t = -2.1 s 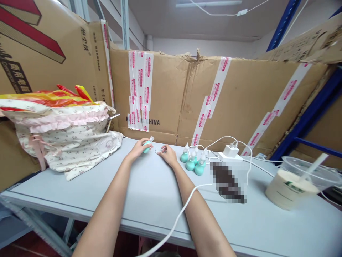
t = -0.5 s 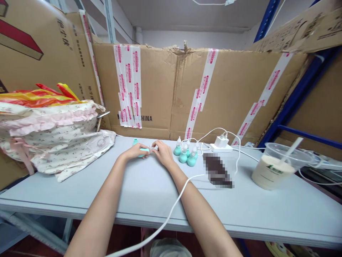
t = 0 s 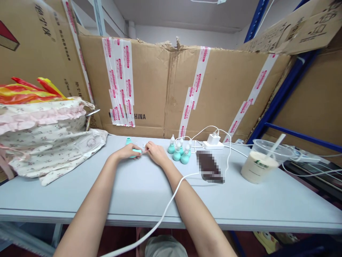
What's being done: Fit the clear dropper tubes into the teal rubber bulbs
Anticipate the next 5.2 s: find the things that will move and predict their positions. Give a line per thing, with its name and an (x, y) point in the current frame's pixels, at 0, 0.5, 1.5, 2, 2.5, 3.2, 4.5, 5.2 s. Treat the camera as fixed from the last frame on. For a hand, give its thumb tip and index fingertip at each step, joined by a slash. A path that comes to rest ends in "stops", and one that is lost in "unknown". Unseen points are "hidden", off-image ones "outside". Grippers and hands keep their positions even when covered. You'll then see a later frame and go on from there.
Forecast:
teal rubber bulb: (136, 151) (136, 153) (136, 154) (136, 154) (136, 154) (124, 135) (122, 135) (125, 137)
clear dropper tip: (145, 151) (144, 152) (144, 152) (143, 153) (145, 150) (143, 144) (141, 144) (137, 146)
clear dropper collar: hidden hidden hidden hidden (142, 154) (130, 130) (128, 129) (130, 131)
left hand: (142, 156)/(144, 155) (141, 158)/(142, 158) (141, 157)/(142, 157) (141, 158)/(142, 158) (141, 158)/(144, 156) (131, 134)/(130, 130) (129, 134)/(127, 129) (131, 136)/(130, 131)
right hand: (144, 151)/(146, 150) (145, 152)/(145, 152) (144, 152)/(144, 152) (144, 152)/(144, 153) (144, 150)/(144, 152) (143, 144)/(141, 144) (141, 142)/(140, 142) (136, 146)/(137, 146)

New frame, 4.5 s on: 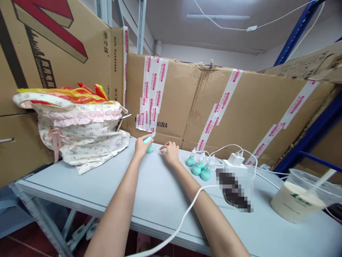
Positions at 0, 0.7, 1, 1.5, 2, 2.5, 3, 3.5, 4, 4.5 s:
teal rubber bulb: (147, 140) (149, 142) (149, 141) (149, 142) (151, 143) (155, 147) (146, 145) (147, 150) (147, 152) (146, 153)
clear dropper collar: (153, 135) (155, 137) (155, 137) (155, 138) (157, 140) (161, 144) (162, 136) (156, 150) stops
left hand: (154, 140)/(152, 135) (155, 142)/(154, 137) (155, 142)/(154, 137) (155, 143)/(154, 138) (156, 145)/(157, 139) (160, 148)/(161, 142) (153, 143)/(151, 143) (150, 146)/(148, 144) (150, 150)/(148, 147) (149, 151)/(146, 146)
right hand: (162, 149)/(161, 149) (157, 152)/(157, 153) (157, 152)/(157, 153) (159, 152)/(158, 153) (161, 140)/(159, 141) (159, 145)/(161, 141) (162, 140)/(161, 138) (156, 151)/(155, 147) (155, 151)/(156, 148) (171, 144)/(169, 142)

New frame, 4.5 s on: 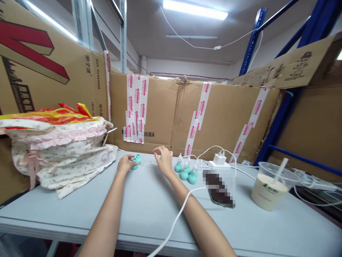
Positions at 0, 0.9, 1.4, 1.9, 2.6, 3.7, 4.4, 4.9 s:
teal rubber bulb: (184, 175) (184, 175) (184, 175) (156, 185) (157, 169) (155, 168) (155, 167) (151, 163)
clear dropper collar: hidden hidden hidden (162, 175) hidden (163, 169) (162, 167) (159, 164)
left hand: (137, 163)/(134, 157) (137, 165)/(134, 161) (137, 166)/(134, 162) (147, 157)/(146, 151) (170, 165)/(168, 167) (165, 169)/(163, 168) (163, 168)/(163, 167) (163, 164)/(160, 164)
right hand: (157, 153)/(154, 152) (182, 164)/(182, 162) (186, 165)/(185, 160) (162, 172)/(161, 168) (171, 157)/(173, 154) (166, 166)/(165, 164) (167, 166)/(166, 164) (165, 163)/(166, 161)

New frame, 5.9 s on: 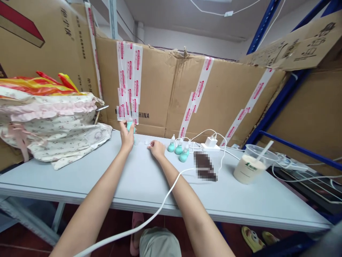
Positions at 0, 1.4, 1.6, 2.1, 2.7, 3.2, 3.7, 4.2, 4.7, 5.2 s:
teal rubber bulb: (129, 126) (146, 147) (147, 147) (148, 147) (147, 148) (145, 150) (138, 141) (131, 131) (126, 128) (124, 127)
clear dropper tip: hidden (156, 145) (158, 143) (158, 145) (156, 146) (156, 148) (159, 144) (160, 142) (141, 143) (139, 144)
clear dropper collar: (130, 120) (152, 145) (154, 144) (155, 145) (154, 146) (153, 149) (145, 137) (136, 125) (131, 124) (129, 123)
left hand: (134, 124)/(129, 122) (153, 147)/(153, 150) (155, 145)/(155, 148) (155, 147)/(153, 151) (155, 148)/(152, 152) (153, 150)/(151, 154) unknown
right hand: (149, 147)/(150, 145) (157, 145)/(156, 145) (158, 144)/(158, 144) (158, 144)/(158, 146) (157, 147)/(157, 147) (156, 148)/(155, 148) (159, 142)/(158, 143) (161, 140)/(159, 141) (141, 144)/(140, 145) (139, 144)/(140, 144)

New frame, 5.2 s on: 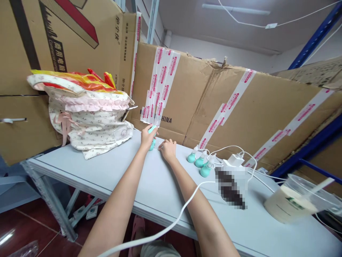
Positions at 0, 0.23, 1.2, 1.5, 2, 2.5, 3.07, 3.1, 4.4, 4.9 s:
teal rubber bulb: (152, 129) (152, 129) (155, 132) (146, 128) (151, 136) (149, 151) stops
teal rubber bulb: (191, 158) (191, 158) (191, 158) (191, 158) (191, 158) (191, 158) (191, 158) (191, 158) hidden (172, 148)
clear dropper collar: (157, 126) (157, 126) (180, 130) (165, 144) (158, 148) (159, 149) hidden hidden hidden hidden
clear dropper tip: hidden hidden hidden hidden hidden hidden hidden hidden (183, 152) (194, 146)
left hand: (158, 128)/(157, 129) (158, 128)/(159, 128) (159, 131)/(157, 133) (149, 125)/(147, 123) (154, 133)/(151, 132) (152, 149)/(151, 144) (154, 140)/(150, 139) (154, 138)/(150, 138) (179, 156)/(177, 162) (187, 149)/(183, 149)
right hand: (159, 148)/(159, 148) (163, 142)/(163, 143) (179, 130)/(177, 126) (163, 143)/(164, 141) (156, 147)/(160, 144) (192, 142)/(192, 142) (200, 146)/(201, 141) (199, 146)/(200, 142) (184, 153)/(181, 151) (199, 144)/(188, 143)

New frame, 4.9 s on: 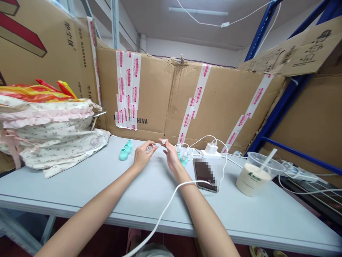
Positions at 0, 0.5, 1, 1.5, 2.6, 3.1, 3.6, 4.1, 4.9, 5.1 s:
teal rubber bulb: (149, 148) hidden hidden hidden hidden hidden hidden hidden hidden (131, 137)
clear dropper tip: (163, 142) (159, 147) (156, 146) (158, 148) (158, 149) (148, 147) (140, 148) (143, 145) hidden hidden
left hand: (157, 147)/(155, 147) (158, 148)/(158, 146) (154, 146)/(154, 146) (155, 148)/(154, 148) (154, 150)/(157, 148) (118, 128)/(119, 128) (123, 130)/(124, 130) (126, 130)/(127, 131) (143, 141)/(142, 138) (137, 137)/(133, 129)
right hand: (166, 140)/(158, 141) (162, 143)/(157, 149) (158, 146)/(158, 145) (158, 148)/(160, 147) (162, 147)/(163, 147) (148, 148)/(147, 148) (140, 149)/(140, 148) (141, 145)/(142, 145) (145, 145)/(144, 143) (145, 151)/(146, 149)

